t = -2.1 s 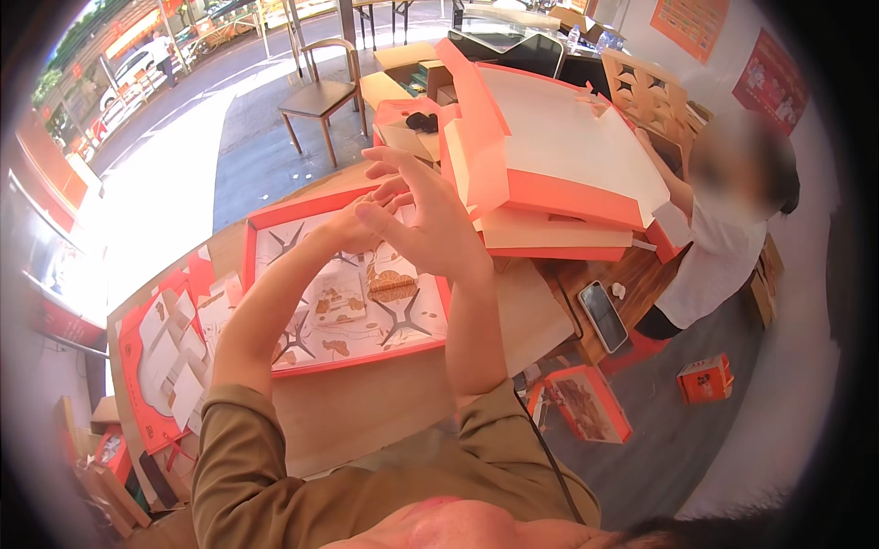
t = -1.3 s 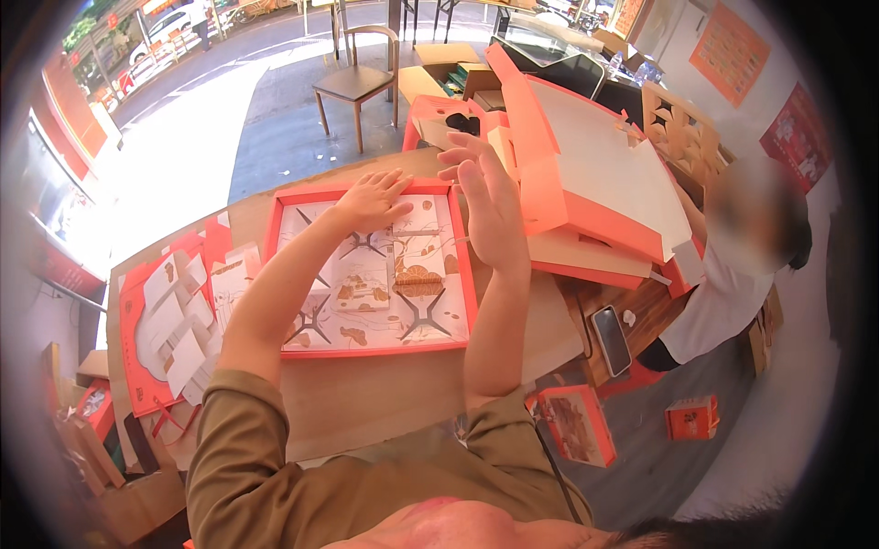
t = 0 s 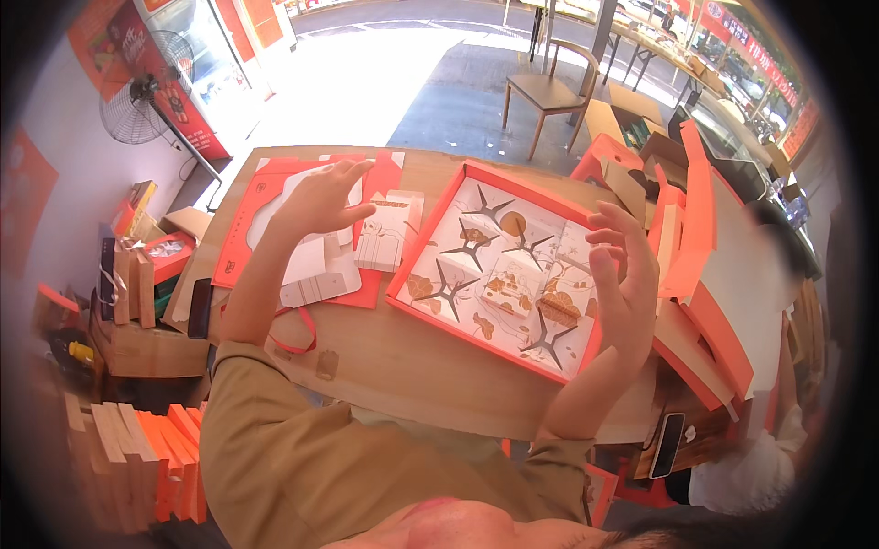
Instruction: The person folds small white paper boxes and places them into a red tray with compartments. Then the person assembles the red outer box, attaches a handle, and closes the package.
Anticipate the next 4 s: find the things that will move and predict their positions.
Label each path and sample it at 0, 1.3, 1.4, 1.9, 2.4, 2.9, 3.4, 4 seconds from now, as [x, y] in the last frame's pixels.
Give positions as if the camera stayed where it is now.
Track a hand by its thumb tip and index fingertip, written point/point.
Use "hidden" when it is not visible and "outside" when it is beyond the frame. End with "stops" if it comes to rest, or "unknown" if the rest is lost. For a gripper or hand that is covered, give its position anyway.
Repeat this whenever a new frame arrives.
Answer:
white paper box with gold lotus print: [389, 231] [522, 180] [467, 190] [494, 195] [504, 203] [518, 208] [530, 216] [529, 215]
left hand: [368, 204]/[372, 163] [490, 220]/[479, 145] [442, 189]/[426, 124] [478, 210]/[483, 170] [483, 220]/[481, 184] [475, 190]/[488, 178] [494, 217]/[496, 206] [492, 213]/[495, 207]
right hand: [590, 245]/[598, 209] [524, 222]/[567, 161] [500, 227]/[531, 165] [504, 224]/[537, 177] [503, 229]/[550, 179] [504, 235]/[578, 168] [511, 240]/[590, 171] [505, 240]/[570, 173]

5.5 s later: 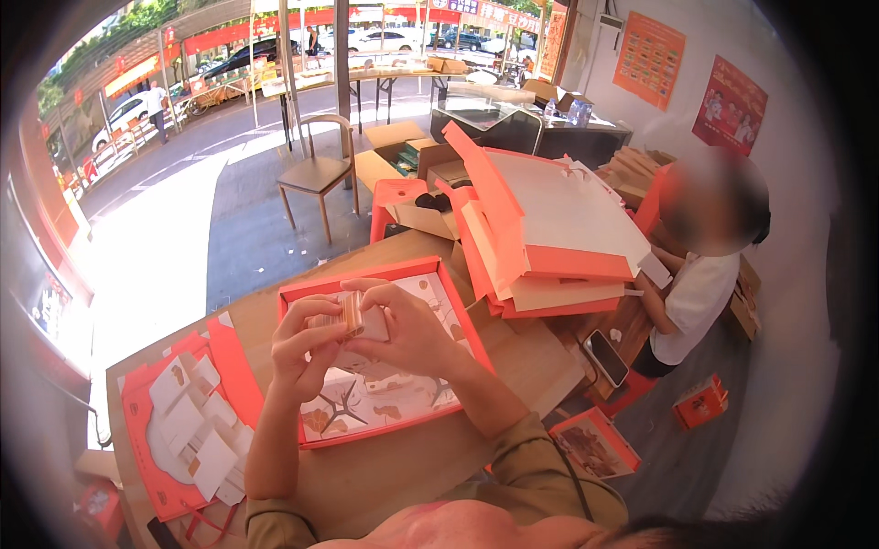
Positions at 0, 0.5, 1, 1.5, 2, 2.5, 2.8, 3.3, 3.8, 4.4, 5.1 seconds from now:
white paper box with gold lotus print: [357, 318] [365, 329] [328, 306] [328, 300] [318, 331] [328, 328] [332, 330] [355, 293] [337, 305] [339, 301] [387, 317]
left hand: [330, 341]/[345, 325] [309, 323]/[283, 289] [327, 336]/[313, 295] [325, 333]/[309, 291] [293, 335]/[300, 314] [307, 326]/[317, 312] [335, 345]/[342, 312] [291, 308]/[285, 261] [343, 343]/[306, 265] [357, 335]/[293, 277] [360, 356]/[346, 289]
right hand: [350, 345]/[364, 306] [379, 301]/[377, 276] [361, 315]/[363, 249] [354, 330]/[353, 284] [350, 346]/[360, 270] [350, 353]/[356, 276] [353, 345]/[357, 273] [381, 318]/[413, 275] [372, 325]/[376, 312] [371, 336]/[379, 255] [402, 317]/[391, 255]

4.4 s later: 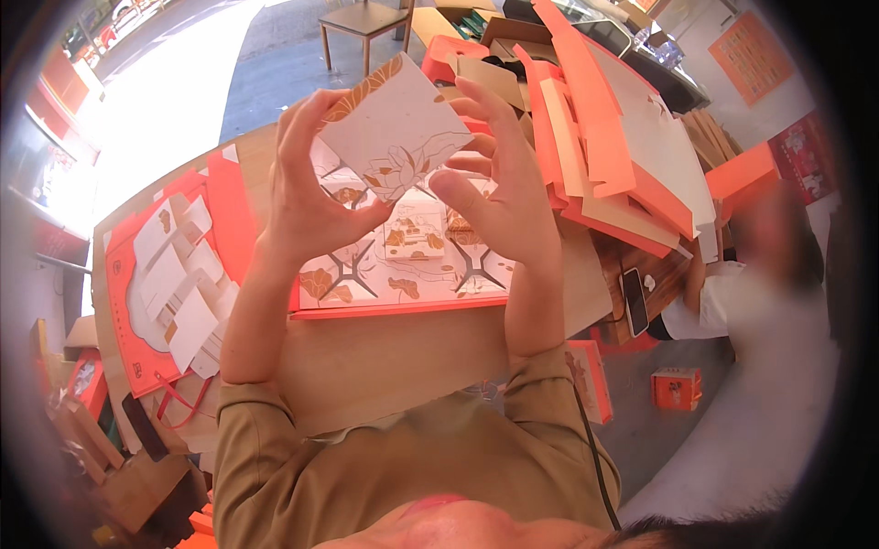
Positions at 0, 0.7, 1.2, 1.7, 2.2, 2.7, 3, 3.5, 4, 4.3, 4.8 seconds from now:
white paper box with gold lotus print: [396, 129] [442, 166] [459, 260] [477, 275] [479, 278] [478, 279] [476, 268] stops
white paper box with gold cloud print: [155, 232] [155, 232] [155, 232] [155, 232] [155, 232] [155, 232] [155, 232] [155, 232] [155, 232] [166, 223] [127, 172]
left hand: [396, 187]/[329, 89] [393, 214]/[400, 121] [435, 278]/[480, 209] [457, 288]/[489, 254] [463, 289]/[505, 255] [468, 279]/[491, 258] [456, 277]/[492, 254] [165, 313]/[154, 255] [149, 269]/[137, 217] [171, 250]/[164, 194] [120, 184]/[116, 193]
right hand: [422, 191]/[457, 89] [467, 177]/[473, 95] [470, 206]/[505, 123] [509, 238]/[524, 151] [502, 238]/[518, 153] [482, 241]/[492, 155] [499, 242]/[510, 151] [476, 242]/[483, 148] [468, 239]/[477, 152] [465, 241]/[475, 155] [446, 241]/[449, 150]

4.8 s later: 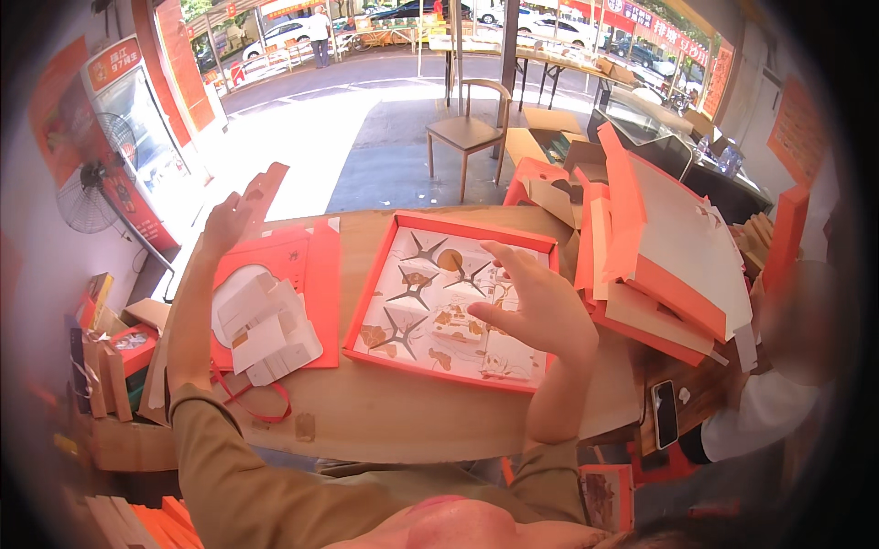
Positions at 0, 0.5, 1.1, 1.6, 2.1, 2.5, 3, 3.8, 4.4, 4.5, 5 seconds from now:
white paper box with gold cloud print: [258, 199] [469, 235] [423, 251] [423, 253] [426, 257] [421, 259] [441, 254] [434, 247] [421, 238] [419, 241] [426, 245]
left hand: [246, 206]/[239, 211] [460, 262]/[445, 190] [420, 279]/[400, 223] [409, 252]/[417, 231] [405, 250]/[431, 226] [402, 247]/[421, 234] [428, 285]/[453, 243] [442, 273]/[436, 222] [425, 262]/[406, 232] [413, 265]/[397, 242] [416, 240]/[412, 230]
right hand: [473, 310]/[488, 245] [474, 254]/[533, 178] [436, 282]/[457, 234] [426, 287]/[477, 210] [423, 292]/[476, 207] [424, 292]/[473, 205] [438, 274]/[465, 206] [484, 235]/[485, 203] [448, 270]/[460, 224] [448, 270]/[462, 223] [443, 281]/[460, 214]

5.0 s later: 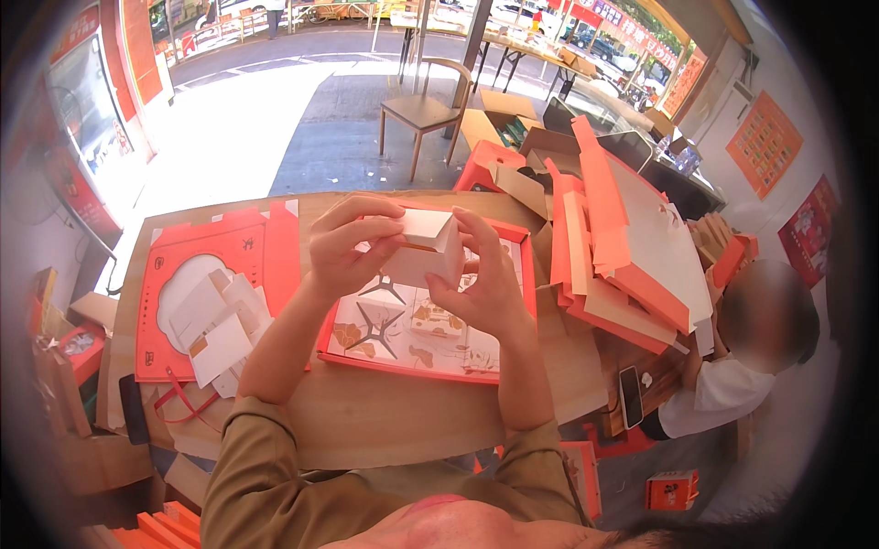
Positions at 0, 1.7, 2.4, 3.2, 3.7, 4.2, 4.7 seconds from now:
white paper box with gold cloud print: [423, 246] [473, 217] [447, 253] [427, 235] [391, 274] [387, 279] [382, 286]
left hand: [401, 235]/[399, 225] [409, 242]/[403, 186] [416, 280]/[441, 203] [425, 274]/[415, 188] [382, 297]/[407, 247] [370, 299]/[400, 253] [367, 311]/[393, 261]
right hand: [429, 280]/[453, 209] [494, 226]/[520, 180] [463, 241]/[463, 214] [417, 272]/[455, 240] [420, 277]/[445, 238] stops

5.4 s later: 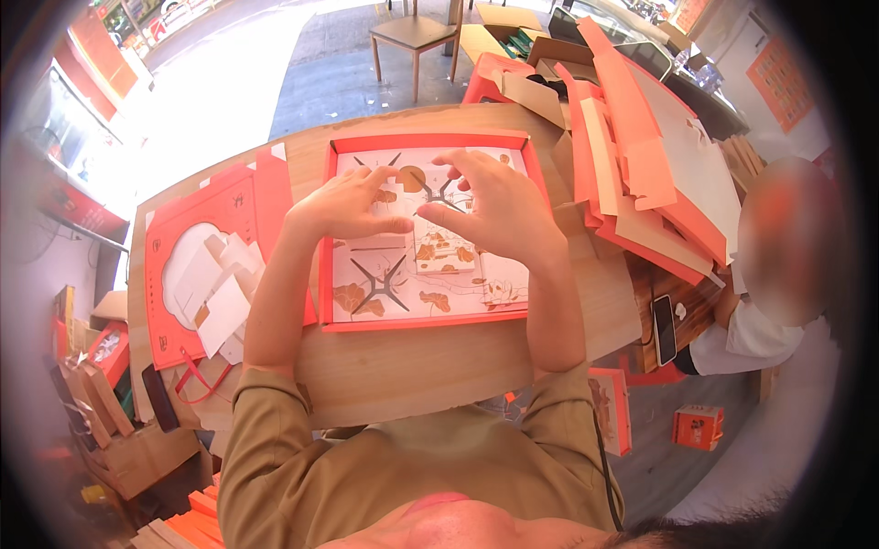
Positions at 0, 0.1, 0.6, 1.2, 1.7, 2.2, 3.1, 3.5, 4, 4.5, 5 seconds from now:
flat white paper box blank: [225, 320] [225, 320] [225, 320] [225, 320] [225, 320] [225, 320] [225, 320] [225, 320] [225, 320] [225, 320] [240, 311]
left hand: [404, 226]/[392, 173] [409, 199]/[395, 158] [406, 201]/[399, 169] [396, 200]/[399, 181] [406, 204]/[404, 178] [374, 244]/[397, 194] [379, 250]/[391, 202] [342, 274]/[353, 217] [237, 338]/[215, 292] [258, 363]/[229, 296] [243, 362]/[223, 287]
right hand: [424, 212]/[443, 162] [421, 213]/[438, 162] [424, 218]/[440, 165] [423, 223]/[439, 170] [425, 224]/[437, 170] [434, 222]/[439, 168] [426, 238]/[432, 192] [421, 259]/[425, 198] [429, 256]/[436, 193] stops

